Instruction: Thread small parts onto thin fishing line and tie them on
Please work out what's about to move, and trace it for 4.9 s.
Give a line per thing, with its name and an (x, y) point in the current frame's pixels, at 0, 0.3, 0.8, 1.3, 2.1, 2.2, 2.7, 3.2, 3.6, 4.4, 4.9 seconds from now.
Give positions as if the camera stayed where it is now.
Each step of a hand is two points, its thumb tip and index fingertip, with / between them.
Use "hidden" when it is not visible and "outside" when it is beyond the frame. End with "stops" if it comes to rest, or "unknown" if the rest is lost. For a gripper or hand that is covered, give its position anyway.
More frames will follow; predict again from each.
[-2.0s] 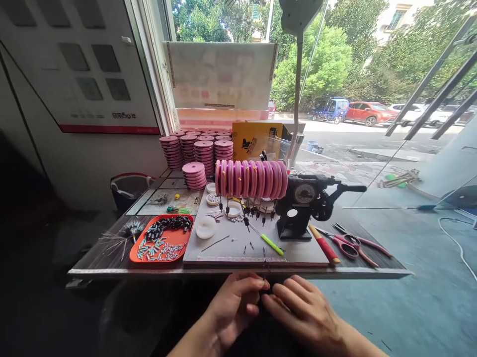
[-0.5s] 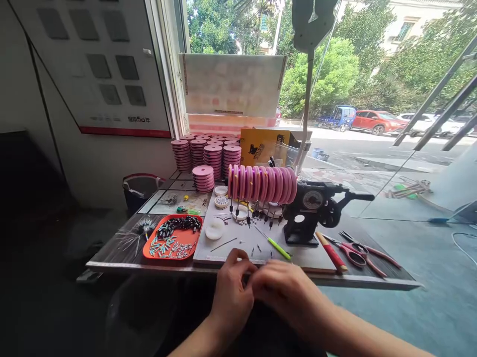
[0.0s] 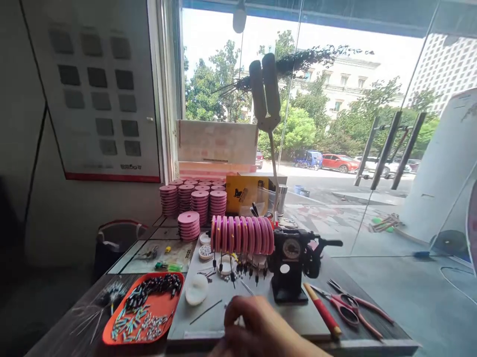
thin fishing line with small fittings: hidden hidden outside (240, 341) (244, 341) (246, 344) outside outside (254, 347) (235, 339) outside

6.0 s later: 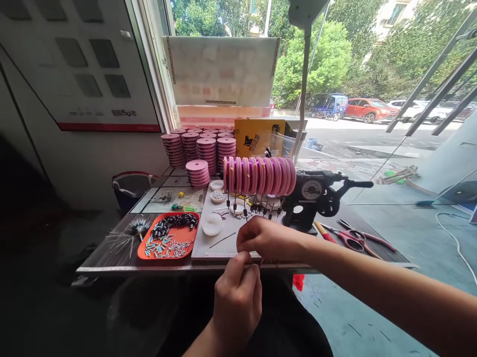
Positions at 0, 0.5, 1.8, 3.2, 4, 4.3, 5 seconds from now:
thin fishing line with small fittings: (252, 260) (280, 281) (280, 279) (286, 279) (286, 276) (285, 275) (283, 279)
left hand: (253, 273)/(265, 271) (271, 280)/(268, 276) (277, 285)/(275, 283) (284, 288)/(285, 287) (286, 281)/(284, 286) (285, 279)/(284, 288) (273, 299)/(282, 287)
right hand: (242, 251)/(243, 255) (291, 295)/(279, 296) (275, 276)/(276, 284) (303, 273)/(288, 279) (304, 269)/(296, 261) (293, 273)/(286, 268) (285, 271)/(287, 281)

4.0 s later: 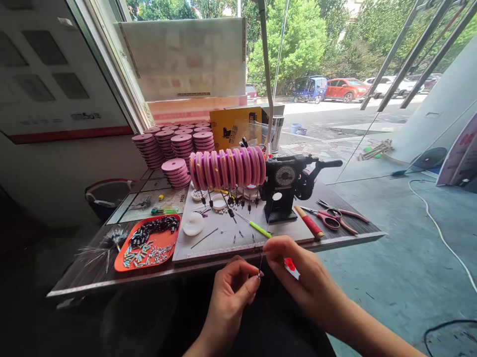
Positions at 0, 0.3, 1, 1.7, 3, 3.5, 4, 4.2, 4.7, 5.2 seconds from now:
thin fishing line with small fittings: (260, 270) (259, 269) (259, 273) (257, 272) (258, 259) (257, 264) stops
left hand: (261, 274)/(260, 279) (260, 272)/(260, 281) (252, 293)/(259, 280) (259, 284)/(257, 283) (257, 264)/(262, 267) (255, 274)/(257, 272) (259, 271)/(257, 276) stops
right hand: (275, 260)/(267, 254) (267, 265)/(259, 262) (260, 264)/(262, 274) (254, 272)/(258, 283) (272, 239)/(269, 254) (273, 240)/(271, 256) (276, 249)/(275, 262) (277, 262)/(279, 275) (270, 276)/(264, 269) (261, 267)/(261, 274)

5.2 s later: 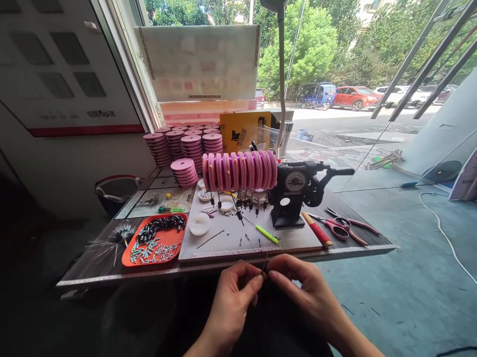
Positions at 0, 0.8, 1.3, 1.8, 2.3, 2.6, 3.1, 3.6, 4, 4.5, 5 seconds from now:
right hand: (269, 271)/(268, 278) (266, 268)/(269, 281) (269, 273)/(266, 275) (274, 270)/(267, 273) (272, 273)/(264, 283) (276, 275)/(274, 283) (275, 274)/(266, 282) (286, 282)/(284, 292) (275, 278)/(268, 286) (295, 325)/(303, 332) (273, 282)/(269, 287)

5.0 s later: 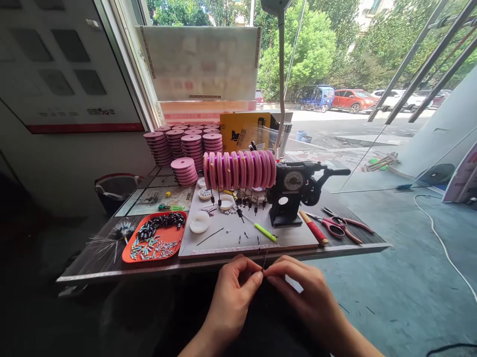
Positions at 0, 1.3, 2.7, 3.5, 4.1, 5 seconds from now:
left hand: (264, 272)/(265, 278) (251, 265)/(251, 275) (260, 275)/(256, 273) (266, 278)/(267, 277) (267, 273)/(266, 277) (268, 274)/(266, 276)
right hand: (272, 276)/(267, 282) (240, 258)/(234, 267) (268, 289)/(260, 290) (274, 261)/(283, 277) (282, 266)/(293, 282) (280, 264)/(291, 281)

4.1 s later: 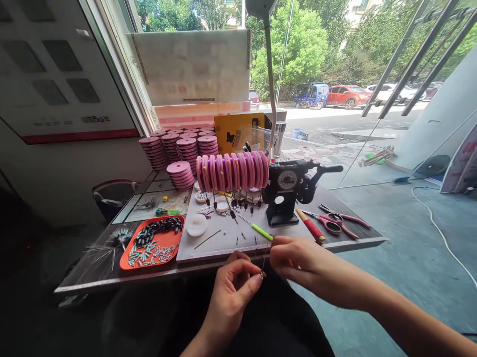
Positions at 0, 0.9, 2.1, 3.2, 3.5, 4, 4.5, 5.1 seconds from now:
left hand: (263, 274)/(262, 278) (263, 276)/(262, 277) (252, 292)/(259, 280) (264, 273)/(259, 273) (261, 272)/(255, 270) (263, 273)/(256, 273) (265, 274)/(260, 275) (266, 262)/(261, 276)
right hand: (277, 266)/(288, 282) (275, 264)/(286, 281) (259, 269)/(260, 278) (258, 287)/(260, 297) (256, 287)/(251, 291) (265, 279)/(263, 288) (287, 244)/(289, 254) (282, 246)/(284, 254)

